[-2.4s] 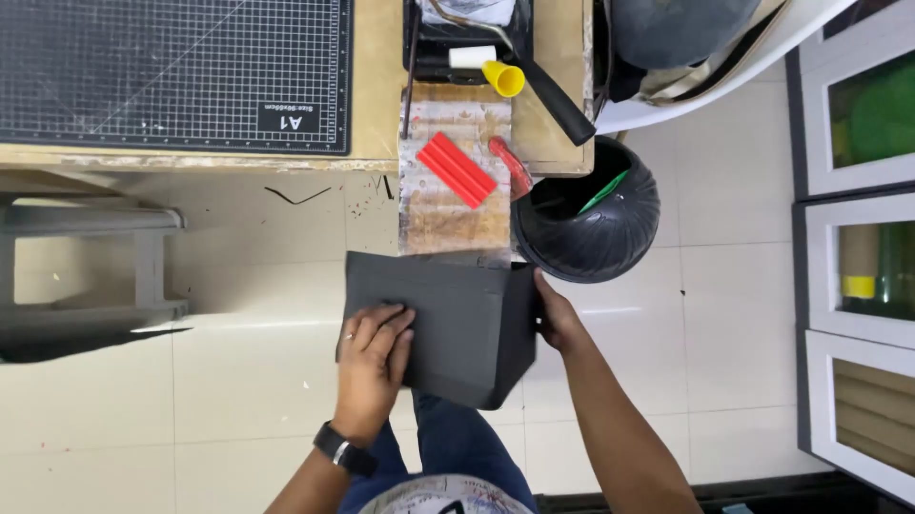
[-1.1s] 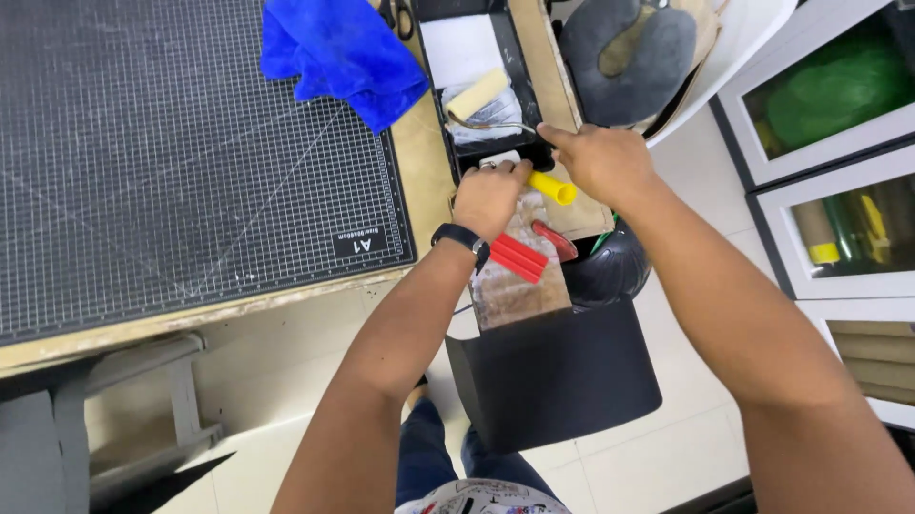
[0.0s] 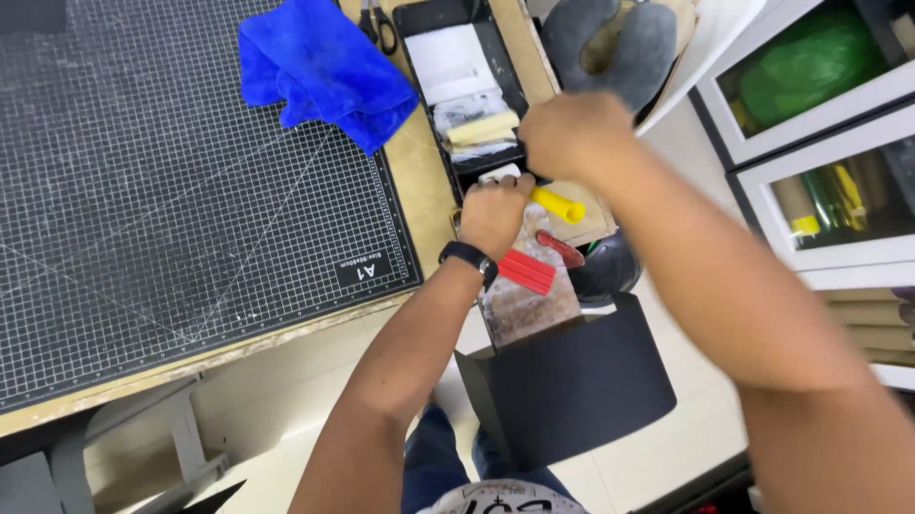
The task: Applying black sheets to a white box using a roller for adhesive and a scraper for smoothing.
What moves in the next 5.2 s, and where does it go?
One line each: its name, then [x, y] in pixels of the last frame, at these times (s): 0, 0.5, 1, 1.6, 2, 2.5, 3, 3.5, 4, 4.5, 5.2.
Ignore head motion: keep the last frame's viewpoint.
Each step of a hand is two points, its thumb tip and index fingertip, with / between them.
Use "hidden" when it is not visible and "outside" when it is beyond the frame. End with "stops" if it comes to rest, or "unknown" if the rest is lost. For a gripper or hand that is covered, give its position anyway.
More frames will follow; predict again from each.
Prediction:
black sheet: [575, 385] [575, 385] [575, 385] [575, 385] [575, 385] [574, 376] [330, 434] [445, 368] [459, 353] [472, 363] [468, 355]
white box: hidden hidden hidden hidden hidden outside outside outside outside outside [620, 491]
cream paint roller with black handle: [493, 133] [482, 86] [497, 131] [481, 81] [805, 209] outside [722, 449] [679, 404] [679, 449] [625, 437] [571, 466]
left hand: [514, 197]/[523, 187] [515, 193]/[523, 184] [513, 190]/[519, 185] [511, 189]/[518, 182] [615, 342]/[621, 304] [679, 401]/[679, 360] [521, 479]/[455, 433] [539, 410]/[499, 386] [540, 409]/[500, 385] [545, 410]/[507, 385] [544, 400]/[507, 374]
right hand: [551, 147]/[552, 159] [528, 117]/[517, 113] [554, 128]/[550, 131] [525, 125]/[523, 115] [801, 266]/[808, 238] outside outside/[772, 490] [719, 476]/[709, 435] outside/[718, 493] outside/[658, 471] outside/[605, 500]

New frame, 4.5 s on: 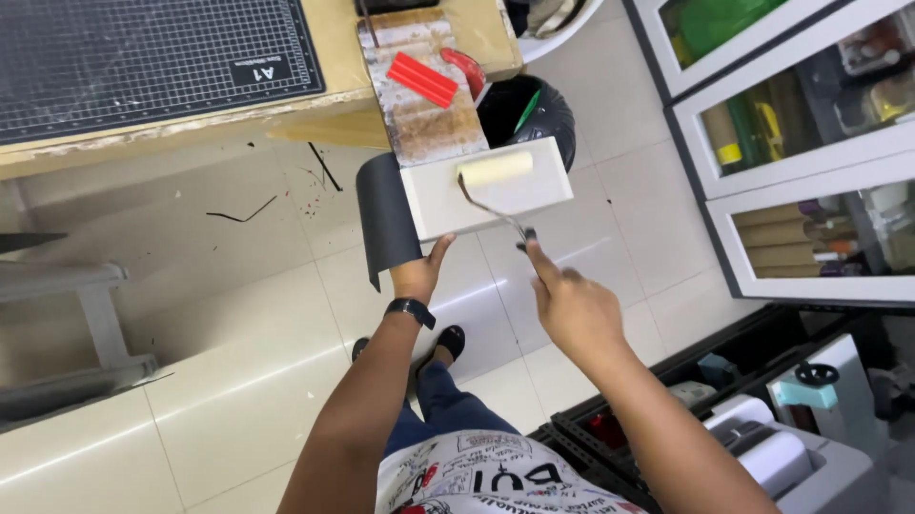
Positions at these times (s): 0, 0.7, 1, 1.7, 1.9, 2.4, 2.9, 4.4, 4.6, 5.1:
white box: [486, 190] [465, 195] [458, 193] [454, 194] [457, 197] [464, 193] [479, 182] [584, 139] [603, 129] [646, 114]
cream paint roller with black handle: [500, 211] [444, 228] [446, 253] [445, 267] [431, 213] [449, 253] [490, 224] [516, 214] [580, 203] [585, 201]
left hand: [449, 243]/[415, 227] [450, 238]/[416, 217] [451, 239]/[424, 218] [449, 241]/[428, 225] [451, 241]/[423, 222] [449, 238]/[423, 219] [450, 237]/[417, 221] [457, 232]/[398, 212] [459, 230]/[402, 212] [458, 230]/[412, 211]
right hand: [538, 284]/[532, 249] [485, 302]/[478, 267] [484, 335]/[481, 297] [487, 351]/[481, 312] [470, 287]/[468, 255] [491, 344]/[482, 299] [600, 227]/[564, 209] [617, 188]/[581, 186] [682, 182]/[649, 175] [684, 182]/[654, 175]

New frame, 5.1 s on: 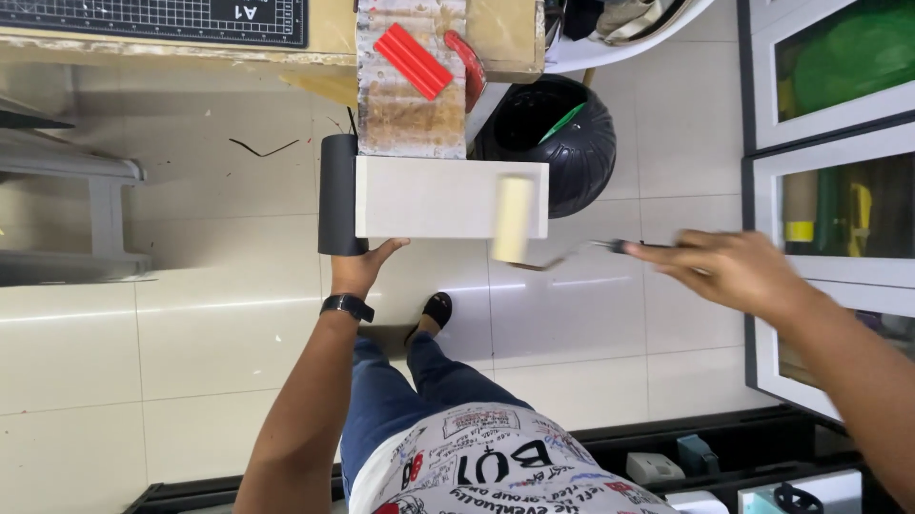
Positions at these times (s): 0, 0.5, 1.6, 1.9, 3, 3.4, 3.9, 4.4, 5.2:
cream paint roller with black handle: [546, 250] [555, 222] [524, 211] [607, 214] [400, 212] [399, 213] [487, 215] [458, 200] [544, 247]
right hand: [665, 264]/[630, 246] [680, 231]/[637, 211] [651, 214]/[614, 199] [738, 238]/[703, 207] [516, 213]/[483, 203] [517, 209]/[479, 199] [608, 224]/[569, 203] [571, 204]/[537, 186] [662, 265]/[630, 246]

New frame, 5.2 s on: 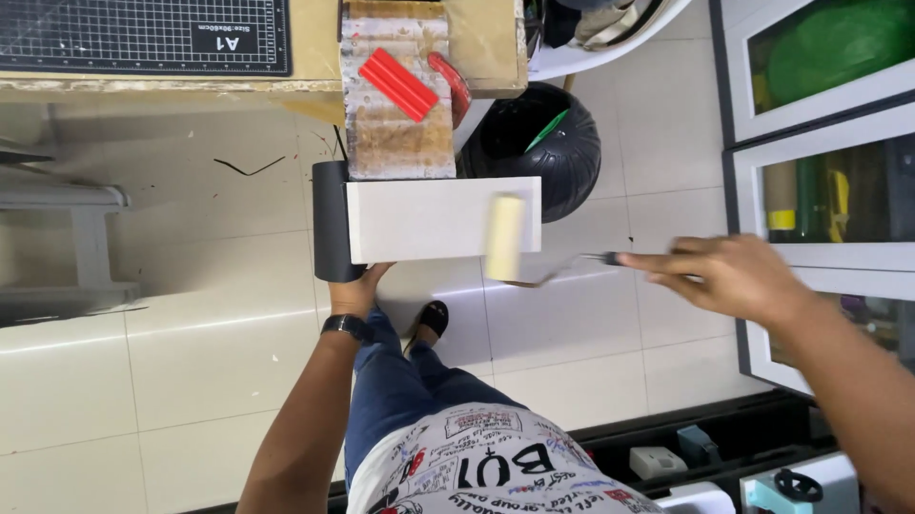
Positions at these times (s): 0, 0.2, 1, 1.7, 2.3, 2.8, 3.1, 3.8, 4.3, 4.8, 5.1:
white box: [445, 218] [447, 219] [443, 218] [444, 219] [442, 218] [434, 219] [435, 215] [419, 209] [424, 209] [413, 203] [413, 204]
cream paint roller with black handle: [538, 264] [470, 261] [543, 258] [556, 267] [466, 236] [554, 232] outside outside outside stops
thin dark glue brush: [340, 20] [340, 20] [340, 20] [340, 20] [340, 20] [340, 20] [340, 20] [340, 20] outside outside outside
right hand: [653, 278]/[621, 261] [585, 262]/[553, 250] [565, 366]/[577, 315] [671, 327]/[636, 294] [573, 243]/[531, 230] [669, 259]/[636, 220] outside outside outside outside outside

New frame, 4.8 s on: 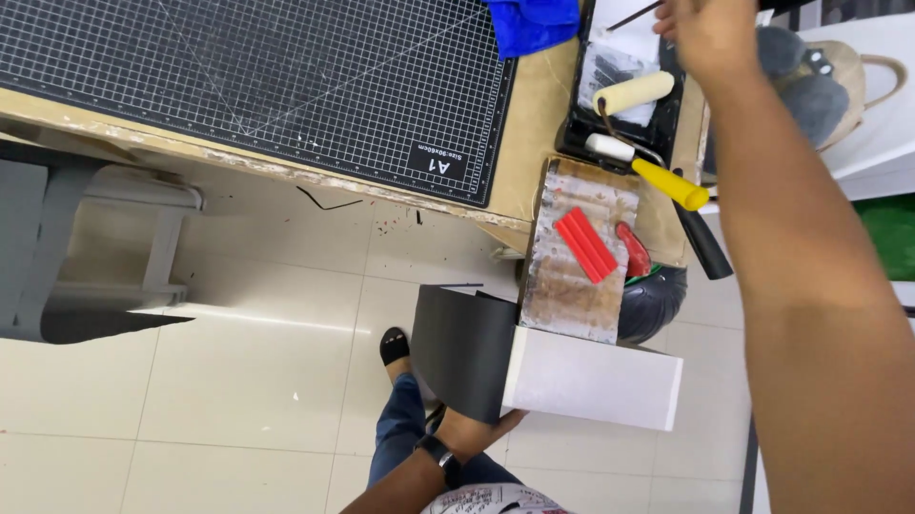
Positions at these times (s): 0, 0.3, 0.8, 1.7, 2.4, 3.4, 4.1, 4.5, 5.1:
black sheet: [465, 350] [462, 350] [463, 349] [457, 349] [444, 347] [447, 353] [431, 357] [445, 325] [445, 357]
white box: [593, 378] [591, 380] [588, 392] [574, 408] [555, 433] stops
thin dark glue brush: [639, 14] [640, 39] [617, 71] [512, 317] [459, 315] [440, 282] [427, 327] [417, 385] [432, 301]
left hand: [525, 409]/[513, 370] [525, 409]/[512, 368] [529, 408]/[509, 367] [513, 426]/[496, 381] [466, 372]/[461, 356] [465, 369]/[461, 355] [465, 366]/[465, 349] [471, 370]/[476, 357] [463, 372]/[463, 357]
right hand: outside [634, 38]/[629, 41] [611, 67]/[611, 73] [500, 332]/[505, 340] [466, 349]/[484, 338] [453, 319]/[468, 311] [445, 353]/[445, 339] [435, 406]/[431, 390] [455, 336]/[457, 322]

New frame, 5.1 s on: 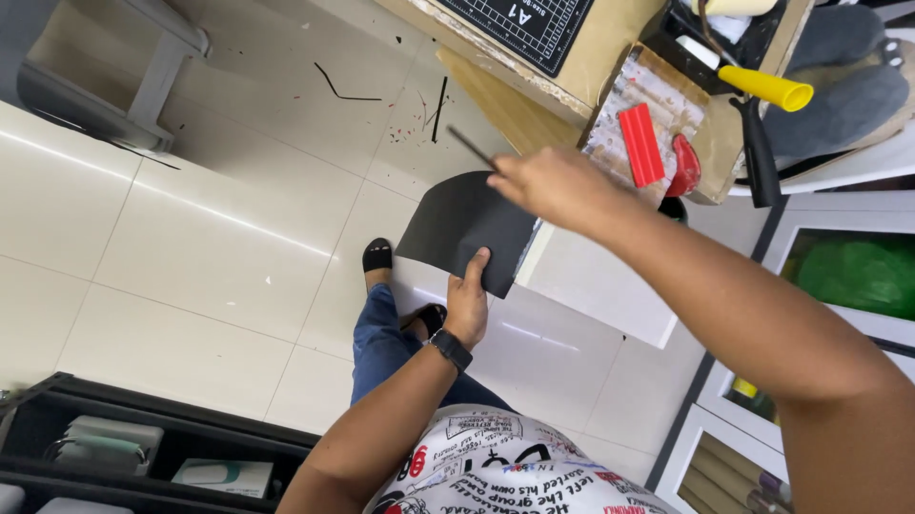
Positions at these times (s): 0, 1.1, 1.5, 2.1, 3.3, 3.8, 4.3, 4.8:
thin dark glue brush: [479, 154] [528, 167] [480, 172] [499, 143] [445, 159] [449, 155] [635, 106] [833, 54]
left hand: [483, 246]/[480, 240] [483, 240]/[478, 235] [485, 242]/[480, 237] [483, 243]/[480, 238] [485, 248]/[478, 235] [485, 248]/[478, 235] [479, 251]/[475, 241] [498, 267]/[488, 243]
right hand: [498, 191]/[500, 183] [516, 190]/[545, 200] [497, 203]/[498, 192] [508, 178]/[518, 178] [475, 185]/[469, 176] [483, 177]/[477, 172] outside [816, 29]/[805, 43]

